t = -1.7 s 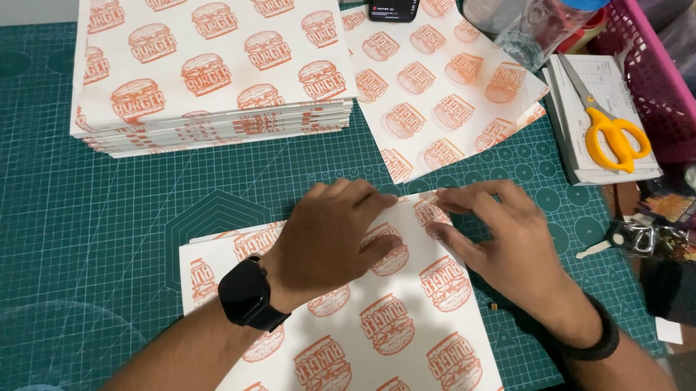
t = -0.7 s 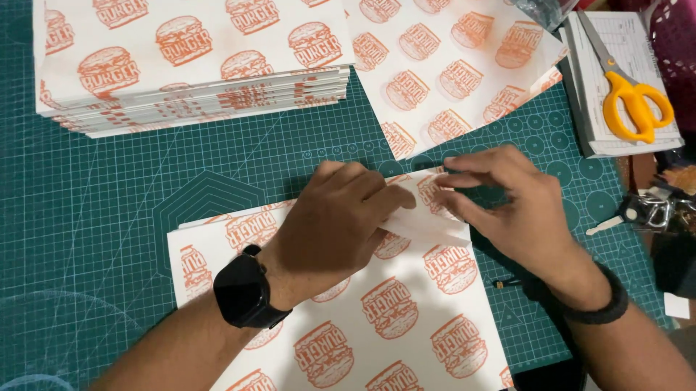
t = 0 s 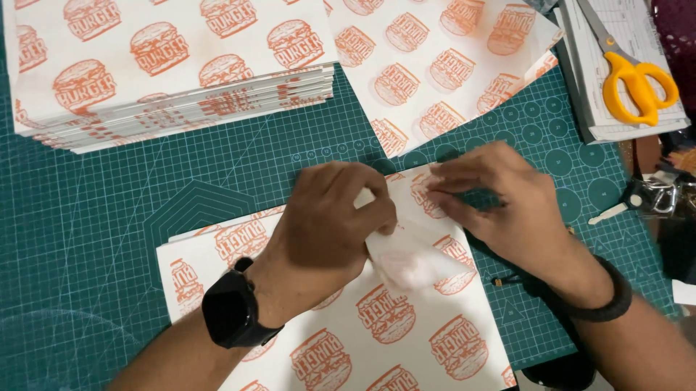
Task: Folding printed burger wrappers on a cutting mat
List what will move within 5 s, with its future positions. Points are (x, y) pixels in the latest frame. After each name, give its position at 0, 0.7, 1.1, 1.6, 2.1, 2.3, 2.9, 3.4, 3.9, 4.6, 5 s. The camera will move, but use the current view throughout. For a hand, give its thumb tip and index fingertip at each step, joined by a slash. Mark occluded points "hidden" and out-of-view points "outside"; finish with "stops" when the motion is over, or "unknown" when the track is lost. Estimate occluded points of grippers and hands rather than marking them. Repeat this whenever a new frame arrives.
left hand: (348, 227)/(382, 229) (331, 235)/(378, 228) (343, 227)/(376, 226) (342, 232)/(374, 227) (353, 227)/(383, 223) (349, 233)/(385, 226) (340, 236)/(379, 227) (345, 231)/(380, 227) (352, 228)/(384, 228) (348, 236)/(397, 216) (356, 232)/(388, 219)
right hand: (434, 202)/(439, 182) (449, 201)/(452, 186) (442, 224)/(446, 195) (446, 210)/(451, 192) (443, 203)/(448, 186) (431, 199)/(436, 179) (436, 209)/(441, 200) (438, 213)/(443, 197) (445, 216)/(442, 204) (437, 199)/(442, 169) (448, 200)/(449, 181)

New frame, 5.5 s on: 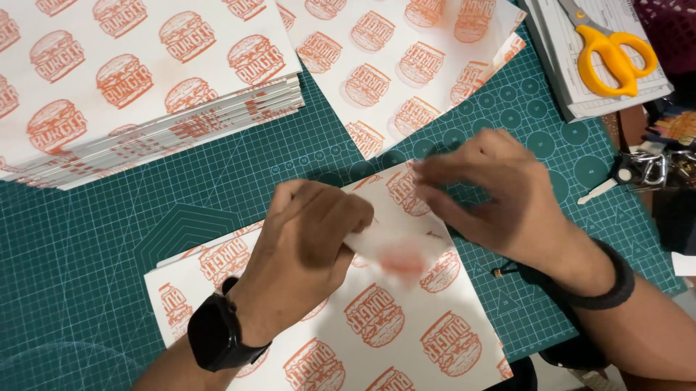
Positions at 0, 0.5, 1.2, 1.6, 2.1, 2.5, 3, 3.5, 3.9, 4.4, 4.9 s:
right hand: (417, 198)/(417, 178) (418, 201)/(417, 175) (409, 196)/(409, 175) (410, 194)/(411, 166) (412, 200)/(412, 167) (418, 195)/(418, 168) (415, 197)/(414, 173) (422, 201)/(420, 176) (415, 221)/(413, 192) (424, 212)/(421, 184) (426, 200)/(422, 189)

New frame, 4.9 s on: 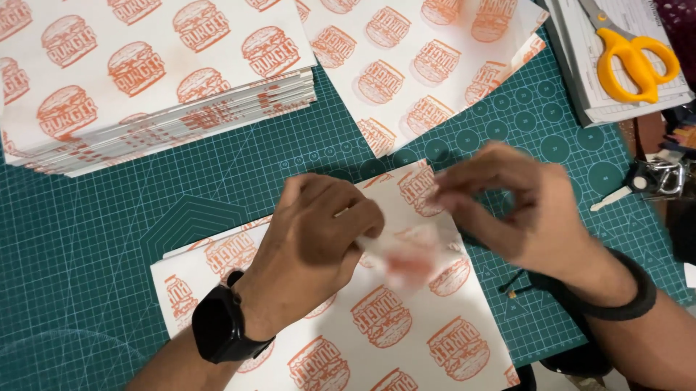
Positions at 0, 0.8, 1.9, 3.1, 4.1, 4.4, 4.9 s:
left hand: (336, 243)/(370, 229) (343, 236)/(372, 233) (343, 236)/(367, 237) (347, 239)/(380, 221) (347, 239)/(376, 231) (344, 239)/(378, 237) (339, 241)/(387, 222)
right hand: (441, 202)/(438, 191) (426, 202)/(429, 174) (433, 218)/(430, 198) (436, 201)/(433, 172) (443, 224)/(435, 196) (425, 207)/(423, 176) (427, 204)/(427, 171)

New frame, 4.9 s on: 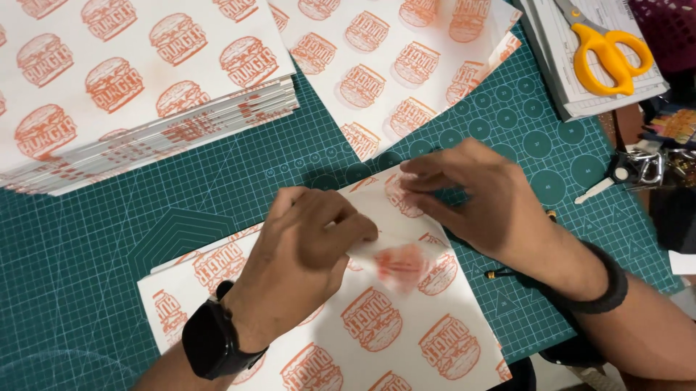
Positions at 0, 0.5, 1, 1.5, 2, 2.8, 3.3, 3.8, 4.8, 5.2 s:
left hand: (325, 246)/(371, 225) (318, 249)/(366, 232) (330, 233)/(362, 239) (321, 239)/(356, 241) (321, 245)/(357, 244) (320, 250)/(354, 246) (319, 250)/(354, 244) (316, 248)/(354, 241) (312, 254)/(352, 245) (326, 247)/(361, 241)
right hand: (411, 205)/(409, 173) (413, 203)/(408, 172) (410, 204)/(410, 175) (407, 209)/(410, 175) (410, 199)/(411, 178) (418, 223)/(419, 187) (415, 224)/(413, 191) (416, 224)/(411, 197) (411, 218)/(406, 194) (412, 205)/(407, 175)

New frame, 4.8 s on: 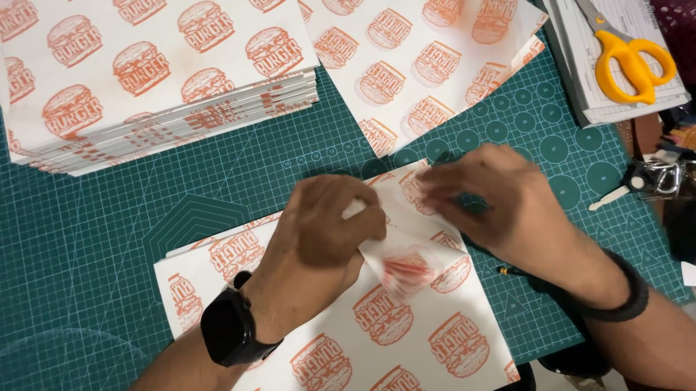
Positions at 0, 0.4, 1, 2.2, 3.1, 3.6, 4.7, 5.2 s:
bunch of printed burger wrappers: (336, 304) (335, 303) (332, 304) (335, 303) (332, 304) (336, 302) (351, 297) (350, 264)
left hand: (327, 244)/(370, 237) (342, 238)/(379, 234) (336, 244)/(371, 232) (340, 237)/(372, 232) (335, 249)/(371, 237) (375, 220)/(391, 196) (357, 224)/(365, 184) outside
right hand: (428, 214)/(425, 189) (430, 201)/(426, 171) (431, 223)/(425, 187) (441, 219)/(437, 184) (431, 211)/(429, 195) (445, 231)/(482, 152) (420, 237)/(402, 232) (435, 217)/(411, 205)

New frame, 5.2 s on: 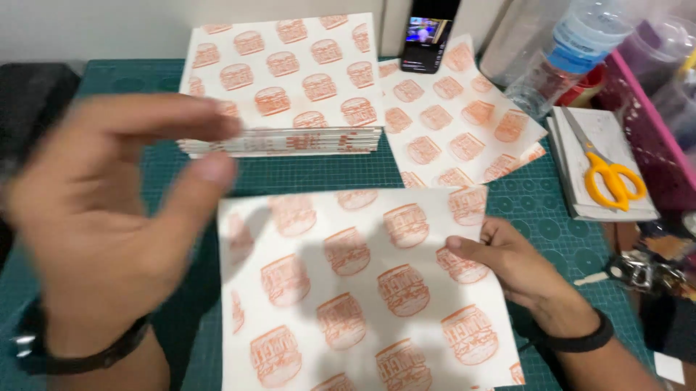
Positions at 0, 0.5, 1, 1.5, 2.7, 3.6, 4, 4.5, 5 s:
bunch of printed burger wrappers: (364, 291) (375, 272) (336, 248) (24, 240) (87, 255) stops
left hand: (229, 152)/(209, 115) (207, 258)/(247, 250) (144, 304)/(169, 278) outside (208, 272)/(212, 262) (409, 227)/(418, 228) (413, 224)/(419, 228) (407, 227)/(426, 226) (410, 230)/(425, 237)
right hand: (449, 247)/(432, 238) (460, 237)/(488, 241) (498, 215)/(448, 208) (481, 211)/(447, 201) (467, 199)/(472, 189) (456, 230)/(474, 205) (465, 226)/(485, 209) (460, 226)/(477, 203) (462, 225)/(473, 210)

